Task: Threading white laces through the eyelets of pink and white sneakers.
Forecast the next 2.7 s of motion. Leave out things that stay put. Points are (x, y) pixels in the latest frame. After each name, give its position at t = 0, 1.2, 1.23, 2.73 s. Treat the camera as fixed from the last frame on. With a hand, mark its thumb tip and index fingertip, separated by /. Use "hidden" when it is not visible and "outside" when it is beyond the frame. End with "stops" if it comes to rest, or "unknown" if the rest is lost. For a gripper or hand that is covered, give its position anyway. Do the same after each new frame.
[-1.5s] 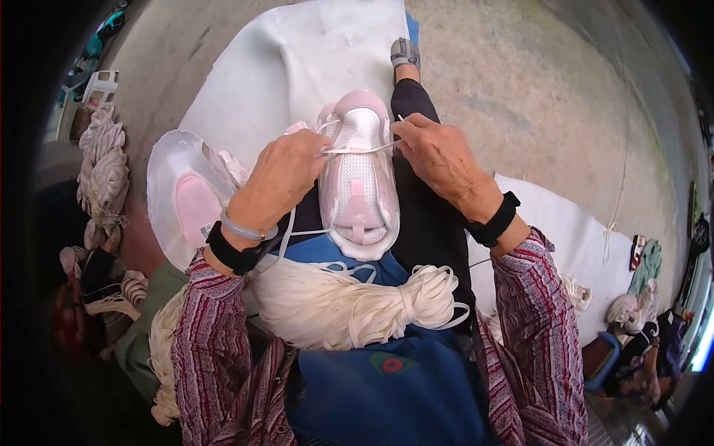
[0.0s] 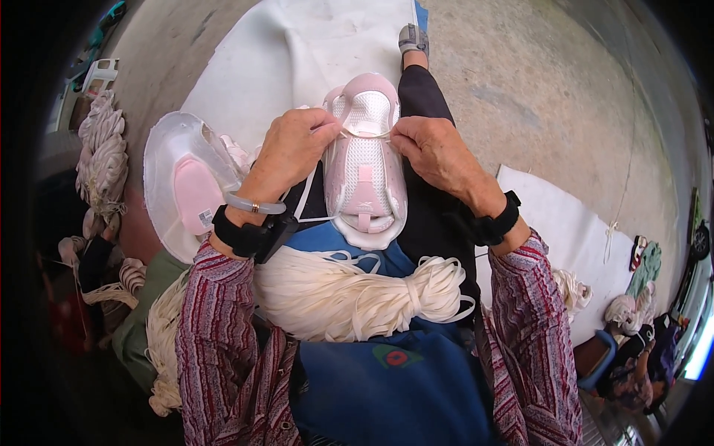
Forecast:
left hand: (335, 128)/(330, 129) (347, 157)/(342, 128) (347, 157)/(342, 129) (345, 154)/(355, 142)
right hand: (395, 140)/(398, 139) (388, 170)/(404, 152) (389, 169)/(404, 153) (393, 154)/(391, 142)

